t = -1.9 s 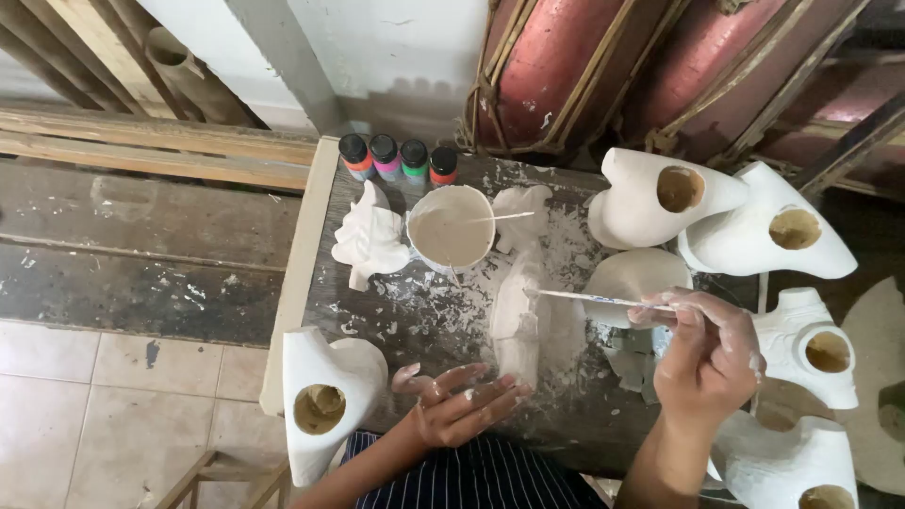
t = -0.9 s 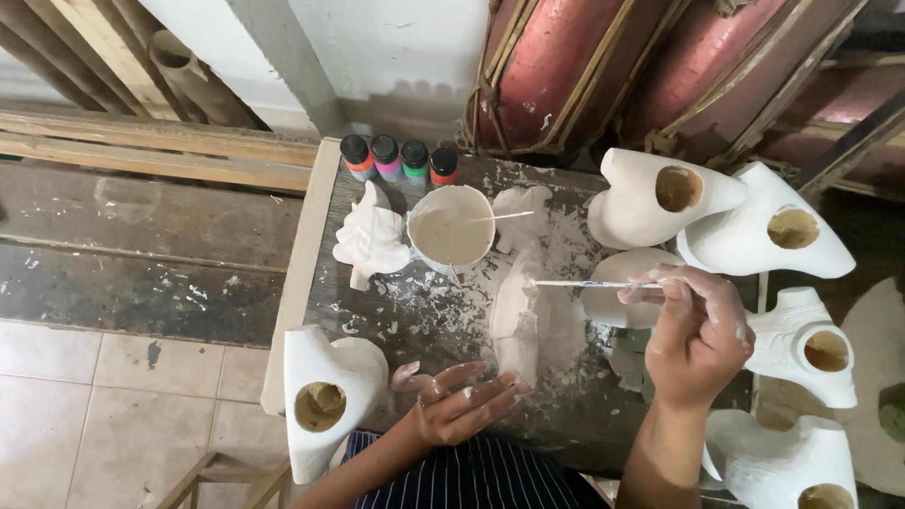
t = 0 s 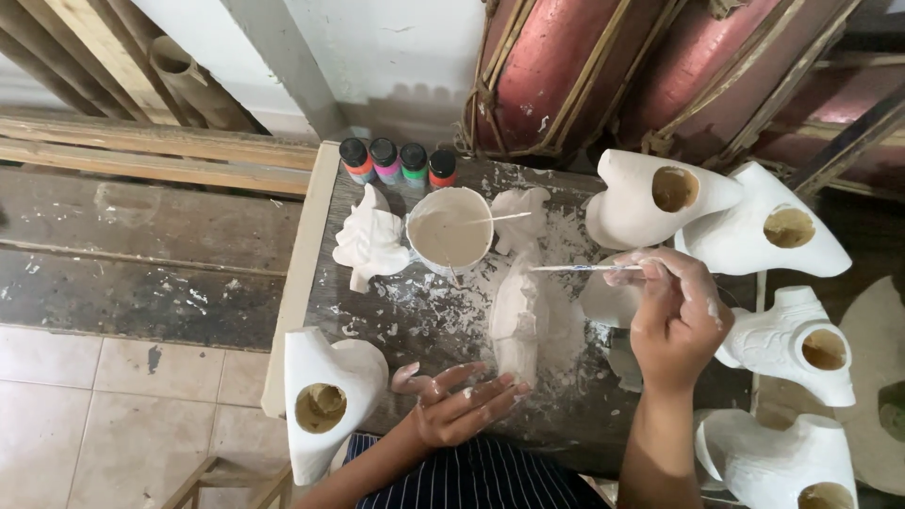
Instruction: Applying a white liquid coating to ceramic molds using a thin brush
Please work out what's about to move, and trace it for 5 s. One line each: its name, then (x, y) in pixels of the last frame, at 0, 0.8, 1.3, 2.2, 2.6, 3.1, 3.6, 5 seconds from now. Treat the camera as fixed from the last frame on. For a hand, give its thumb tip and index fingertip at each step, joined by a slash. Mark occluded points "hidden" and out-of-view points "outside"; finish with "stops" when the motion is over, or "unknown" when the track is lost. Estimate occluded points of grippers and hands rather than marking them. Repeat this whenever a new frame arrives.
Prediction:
thin white paintbrush with blue marks: (591, 267) (602, 276) (600, 309) (601, 339) (592, 362) (600, 364) (639, 361) (464, 193)
left hand: (515, 397)/(522, 391) (523, 403)/(507, 403) (519, 398)/(521, 395) (511, 396)/(519, 396) (514, 400)/(516, 397) (514, 405)/(512, 398) (509, 396)/(502, 396) (496, 406)/(497, 402)
right hand: (661, 262)/(644, 259) (670, 275)/(654, 268) (677, 315)/(666, 303) (678, 346)/(662, 332) (658, 372)/(642, 358) (670, 373)/(654, 361) (730, 381)/(720, 371) (557, 258)/(530, 238)

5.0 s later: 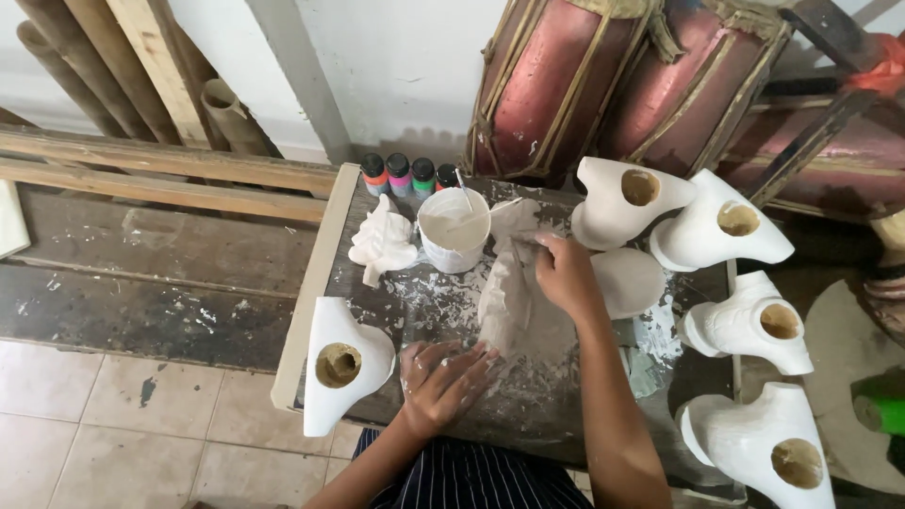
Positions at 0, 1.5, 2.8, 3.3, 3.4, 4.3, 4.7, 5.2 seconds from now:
thin white paintbrush with blue marks: (464, 191) (464, 191) (464, 191) (458, 179) (458, 178) hidden hidden (568, 314)
large carved ceramic ornament with a small hole: (505, 294) (519, 320) (502, 312) (498, 302) (497, 298) (498, 306) stops
left hand: (492, 367)/(493, 358) (496, 373)/(478, 364) (478, 379)/(471, 369) (473, 339)/(469, 326) (463, 333)/(460, 314) (458, 314)/(439, 284) (467, 326)/(449, 297) (475, 364)/(455, 318)
right hand: (545, 251)/(521, 236) (538, 253)/(540, 260) (544, 201)/(527, 193) (468, 210)/(458, 202) (470, 194)/(461, 193) (464, 211)/(463, 230) (451, 228)/(464, 232) (626, 316)/(609, 318)

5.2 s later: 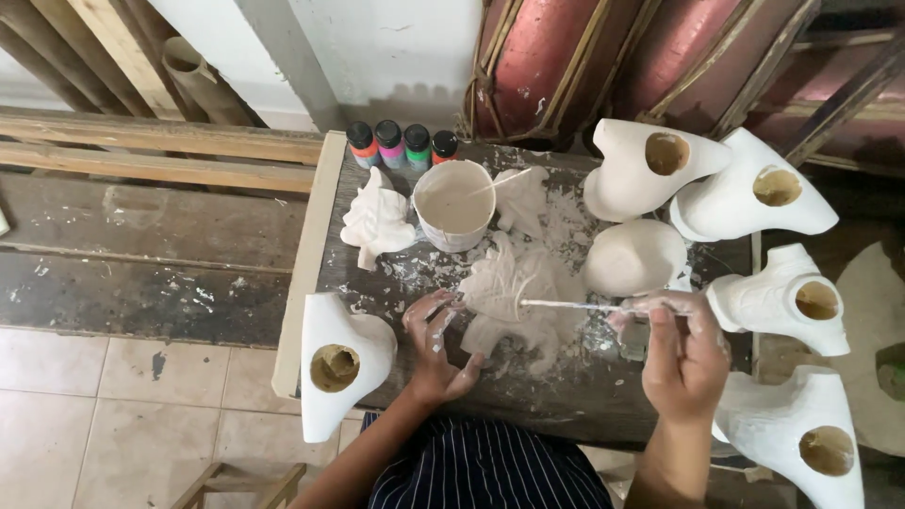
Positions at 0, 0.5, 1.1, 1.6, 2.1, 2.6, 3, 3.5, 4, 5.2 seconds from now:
thin white paintbrush with blue marks: (587, 305) (580, 312) (580, 317) (579, 320) (581, 324) (583, 322) (588, 314) (569, 303) (566, 305) (563, 319)
left hand: (484, 358)/(460, 309) (492, 355)/(463, 305) (491, 355)/(464, 304) (492, 355)/(464, 304) (497, 353)/(464, 303) (495, 341)/(461, 300) (497, 339)/(460, 298) (504, 344)/(462, 295) (489, 336)/(461, 292) (491, 384)/(487, 334)
right hand: (654, 311)/(634, 312) (636, 316)/(615, 321) (640, 320)/(617, 325) (635, 323)/(614, 327) (642, 328)/(619, 330) (644, 324)/(622, 328) (647, 323)/(621, 325) (625, 316)/(603, 311) (625, 316)/(603, 314) (610, 318)/(590, 325)

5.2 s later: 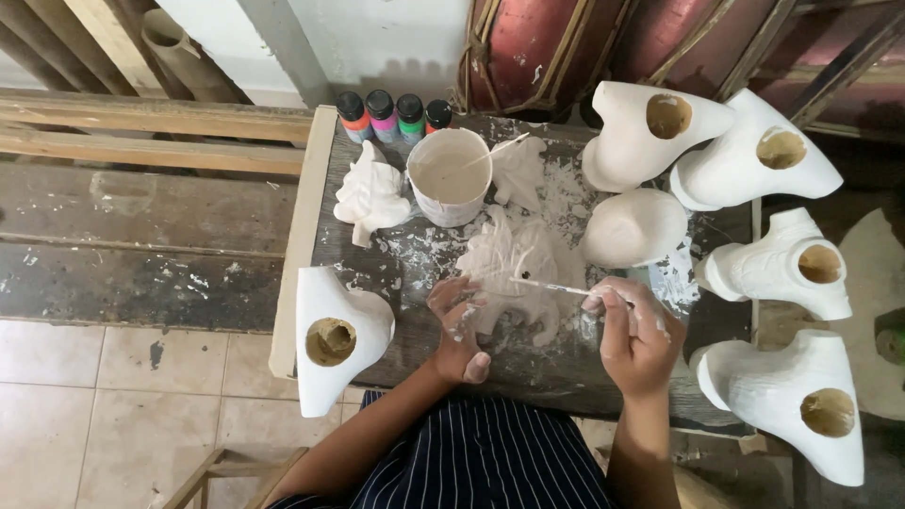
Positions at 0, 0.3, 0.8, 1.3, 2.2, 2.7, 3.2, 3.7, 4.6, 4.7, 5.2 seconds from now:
thin white paintbrush with blue marks: (563, 288) (559, 293) (540, 276) (529, 275) (567, 258) (579, 247) (564, 261) (568, 244) (605, 263) (599, 277) (605, 272)
left hand: (490, 358)/(485, 309) (481, 357)/(459, 304) (477, 365)/(471, 288) (480, 367)/(480, 306) (473, 365)/(464, 295) (475, 366)/(467, 297) (477, 364)/(471, 296) (479, 363)/(475, 299) (474, 347)/(473, 290) (474, 348)/(476, 295) (484, 347)/(483, 313)
right hand: (611, 286)/(590, 294) (602, 284)/(587, 298) (594, 266)/(573, 278) (579, 256)/(562, 271) (624, 246)/(601, 258) (637, 240)/(613, 248) (609, 232)/(595, 254) (612, 216)/(597, 238) (671, 253)/(649, 268) (663, 260)/(642, 282) (668, 260)/(642, 280)

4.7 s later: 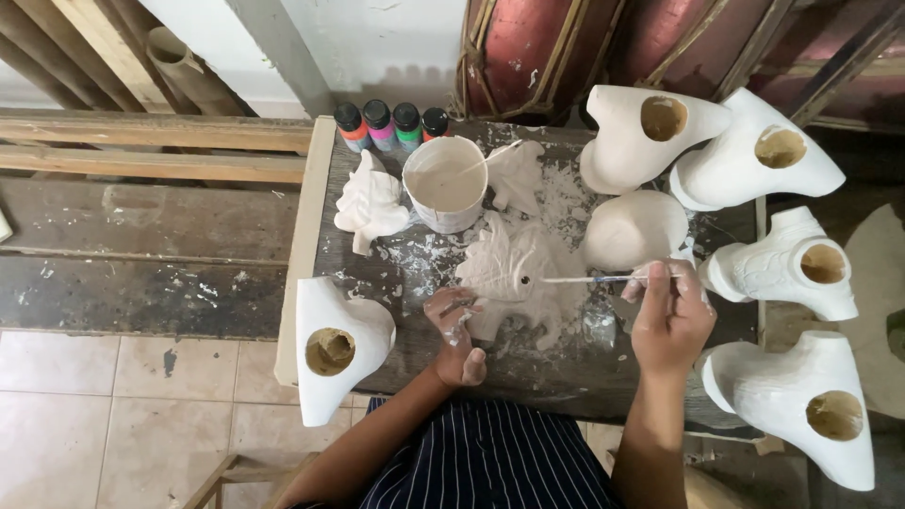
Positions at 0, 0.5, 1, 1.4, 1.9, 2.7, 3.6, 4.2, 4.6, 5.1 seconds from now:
thin white paintbrush with blue marks: (597, 279) (603, 273) (599, 223) (444, 172) (534, 194) (602, 290) (611, 290) (606, 298) (600, 313) (607, 315)
left hand: (474, 352)/(476, 299) (482, 351)/(482, 316) (482, 350)/(483, 312) (483, 350)/(485, 309) (474, 341)/(479, 308) (475, 320)/(470, 297) stops
right hand: (660, 261)/(640, 283) (666, 261)/(640, 282) (683, 220)/(655, 230) (445, 161)/(453, 154) (586, 173)/(570, 180) (677, 285)/(643, 297) (687, 279)/(655, 294) (682, 293)/(647, 303) (674, 299)/(644, 311) (682, 302)/(652, 317)

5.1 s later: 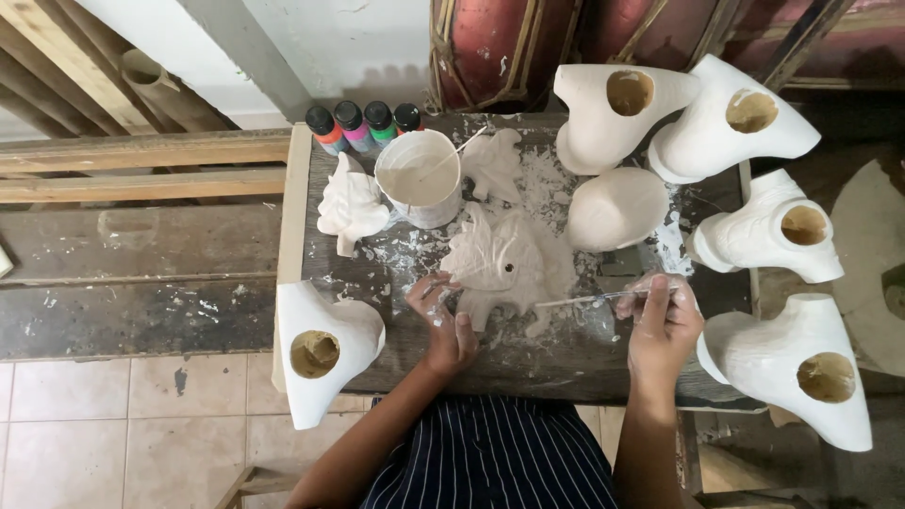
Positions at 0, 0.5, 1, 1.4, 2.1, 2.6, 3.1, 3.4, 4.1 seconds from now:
thin white paintbrush with blue marks: (594, 297) (587, 297) (580, 301) (570, 293) (559, 302) (547, 304) (536, 312) (530, 321) (514, 304)
left hand: (460, 318)/(457, 292) (462, 318)/(459, 294) (458, 340)/(458, 294) (456, 337)/(456, 295) (455, 336)/(456, 294) (454, 340)/(455, 296) stops
right hand: (666, 277)/(638, 295) (659, 276)/(631, 290) (651, 280)/(624, 296) (648, 283)/(619, 298) (624, 296)/(596, 308) (605, 300)/(578, 312) (590, 301)/(564, 313) (579, 303)/(555, 317) (557, 295)/(539, 308)

